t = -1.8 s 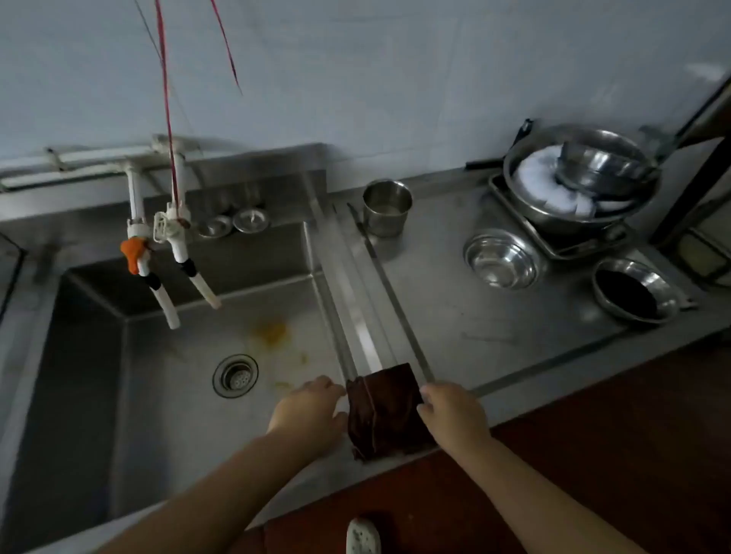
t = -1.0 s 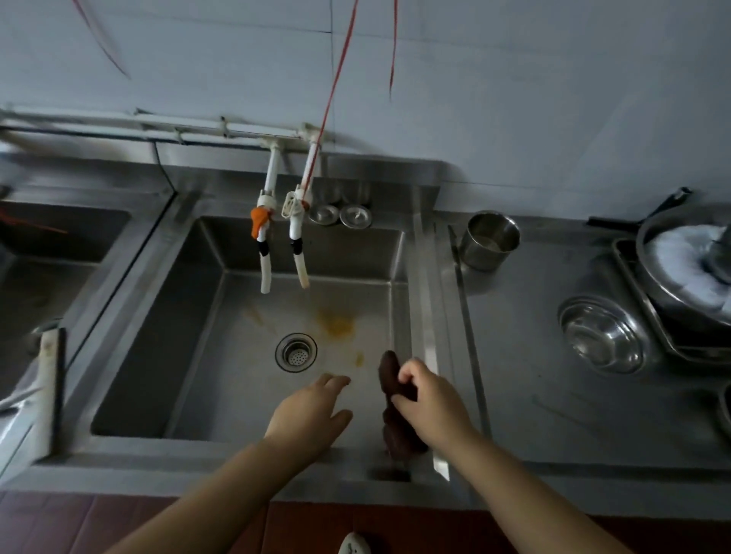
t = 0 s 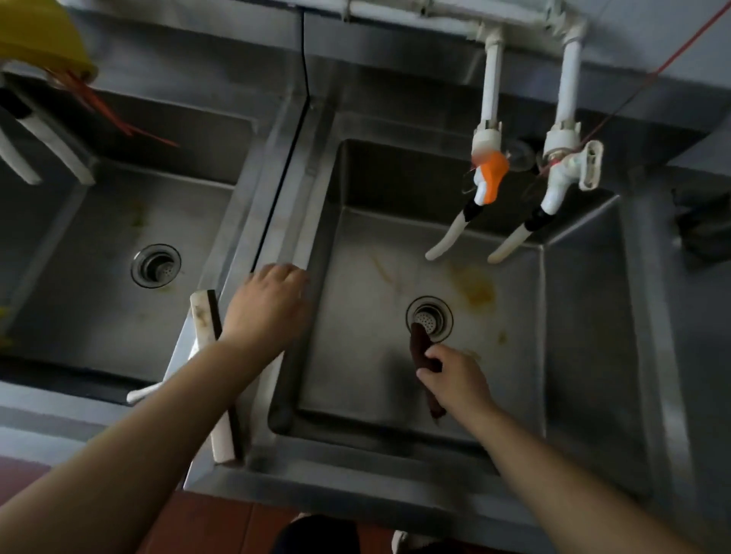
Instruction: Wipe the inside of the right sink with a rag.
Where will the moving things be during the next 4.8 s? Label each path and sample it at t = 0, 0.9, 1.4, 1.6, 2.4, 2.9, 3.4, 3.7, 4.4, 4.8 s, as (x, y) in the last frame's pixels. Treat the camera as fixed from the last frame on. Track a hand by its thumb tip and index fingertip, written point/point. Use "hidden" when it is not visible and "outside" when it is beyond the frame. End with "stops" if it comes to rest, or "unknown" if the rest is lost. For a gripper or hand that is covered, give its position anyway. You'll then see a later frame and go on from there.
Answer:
dark brown rag: (425, 366) (357, 364) (342, 364) (353, 317) (371, 227) (387, 268) (379, 336) (394, 260) (364, 377) (438, 410)
left hand: (302, 294)/(308, 273) (319, 246)/(319, 226) (313, 240)/(315, 232) (314, 237)/(317, 231) (316, 231)/(319, 228) (317, 238)/(318, 234) (319, 237)/(320, 235) (319, 234)/(319, 233) (314, 243)/(315, 239) (340, 262)/(339, 264)
right hand: (419, 368)/(420, 356) (353, 406)/(340, 381) (336, 396)/(324, 386) (339, 345)/(329, 326) (349, 237)/(348, 216) (365, 283)/(367, 262) (367, 364)/(355, 339) (374, 279)/(371, 256) (375, 421)/(348, 399) (434, 429)/(409, 409)

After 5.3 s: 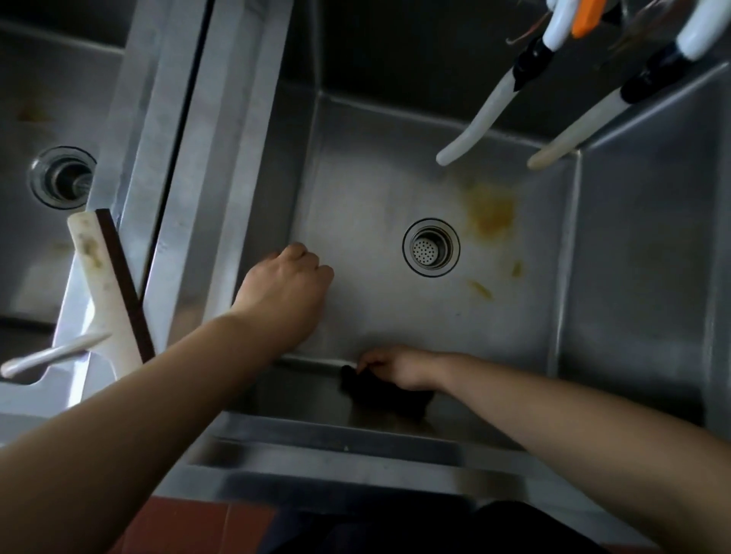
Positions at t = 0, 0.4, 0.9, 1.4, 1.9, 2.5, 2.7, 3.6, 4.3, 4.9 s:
dark brown rag: (383, 388) (422, 395) (464, 342) (487, 257) (480, 348) (530, 288) (513, 358) (556, 243) (587, 314) (600, 178)
left hand: (314, 292)/(316, 281) (345, 302)/(345, 296) (391, 309)/(392, 298) (417, 307)/(421, 260) (428, 306)/(426, 273) (428, 319)/(425, 287) (431, 322)/(427, 292) (429, 325)/(419, 292) (439, 306)/(433, 278) (440, 285)/(429, 249)
right hand: (369, 369)/(359, 372) (414, 386)/(397, 385) (461, 361)/(445, 349) (469, 269)/(465, 235) (487, 392)/(461, 349) (516, 311)/(514, 269) (494, 388)/(497, 342) (552, 250)/(558, 222) (568, 339)/(560, 317) (582, 195)/(575, 190)

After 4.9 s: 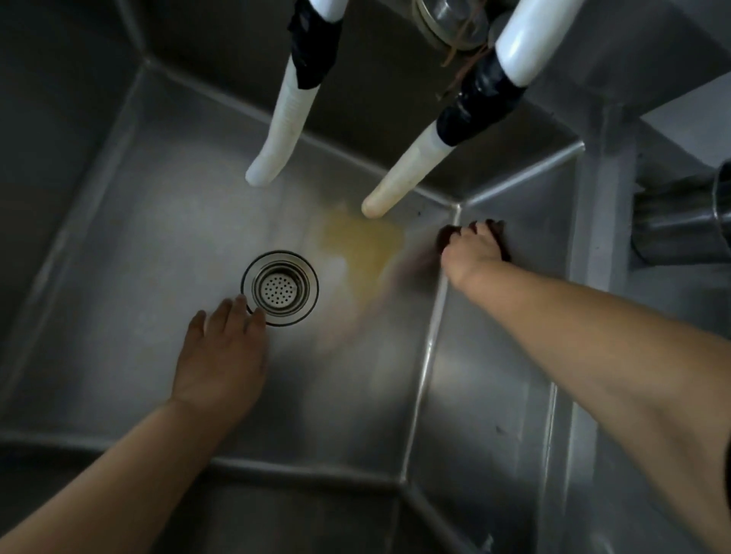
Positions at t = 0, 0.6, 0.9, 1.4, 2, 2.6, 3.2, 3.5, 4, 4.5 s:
dark brown rag: (473, 238) (405, 198) (343, 184) (336, 162) (299, 217) (401, 249) (353, 332) (410, 233) (404, 289) (333, 356)
left hand: (264, 347)/(260, 294) (255, 323)/(235, 266) (249, 318)/(230, 265) (245, 318)/(227, 265) (253, 321)/(240, 275) (254, 347)/(255, 306) (254, 361)/(256, 313) (254, 360)/(256, 313) (253, 357)/(257, 313) (218, 332)/(218, 313)
right hand: (454, 253)/(450, 246) (380, 193)/(413, 182) (302, 179)/(318, 142) (335, 175)/(312, 141) (278, 232)/(266, 194) (376, 254)/(384, 221) (330, 364)/(328, 324) (383, 243)/(395, 208) (376, 302)/(397, 269) (281, 338)/(336, 321)

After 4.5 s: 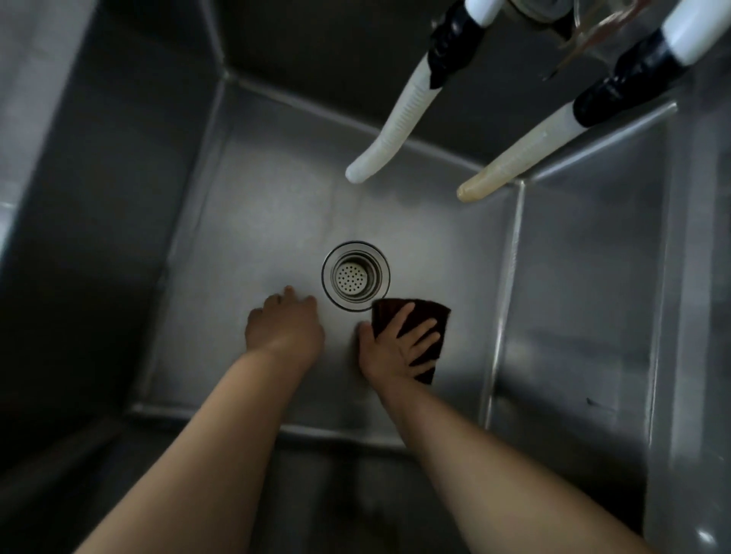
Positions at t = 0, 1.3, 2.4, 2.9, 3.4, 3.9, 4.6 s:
dark brown rag: (411, 337) (382, 273) (356, 296) (413, 265) (404, 347) (454, 236) (482, 292)
left hand: (314, 318)/(309, 302) (330, 296)/(345, 263) (284, 316)/(273, 309) (289, 339)/(293, 306) (309, 332)/(307, 304) (332, 323)/(331, 299) (346, 319)/(344, 295)
right hand: (362, 322)/(410, 304) (353, 285)/(345, 269) (345, 318)/(332, 309) (426, 267)/(422, 256) (420, 388)/(403, 363) (484, 249)/(462, 209) (486, 305)/(467, 291)

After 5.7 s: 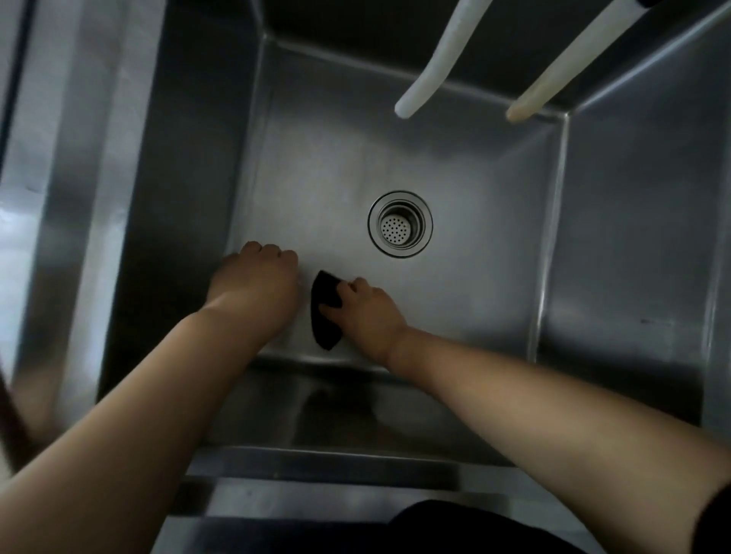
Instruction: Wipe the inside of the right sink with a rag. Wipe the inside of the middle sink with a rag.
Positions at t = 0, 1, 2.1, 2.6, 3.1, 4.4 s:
dark brown rag: (331, 310) (334, 399) (142, 486) hidden outside outside
left hand: (291, 273)/(287, 261) (267, 291)/(272, 277) outside unknown
right hand: (350, 338)/(331, 315) (355, 392)/(298, 386) (126, 472)/outside unknown

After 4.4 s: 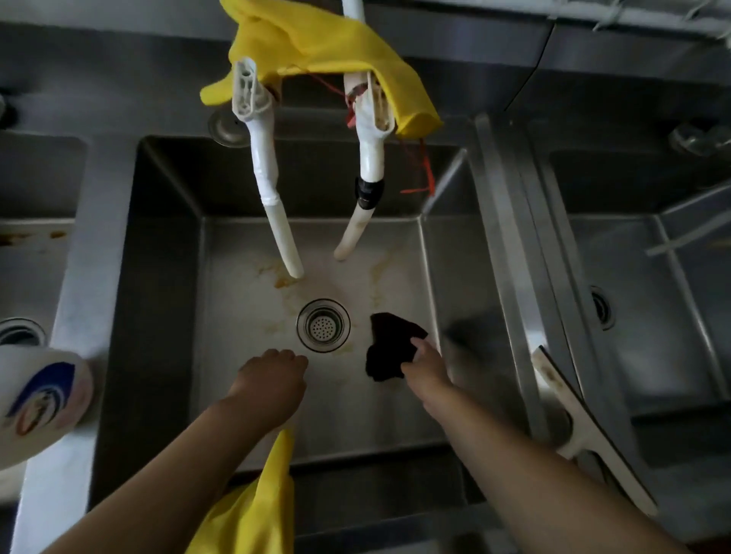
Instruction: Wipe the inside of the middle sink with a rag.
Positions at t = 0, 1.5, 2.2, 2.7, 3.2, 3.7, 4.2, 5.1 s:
dark brown rag: (394, 345) (409, 284) (394, 261) (392, 342) (387, 244) (300, 235) (238, 236) (382, 248)
left hand: (302, 374)/(303, 358) (312, 359)/(341, 342) (303, 363)/(338, 344) (289, 359)/(305, 320) (253, 352)/(250, 307) stops
right hand: (407, 364)/(413, 337) (377, 277)/(412, 265) (376, 277)/(375, 247) (364, 361)/(380, 326) (357, 252)/(379, 235) (268, 246)/(282, 218) (214, 253)/(209, 225) (366, 262)/(373, 236)

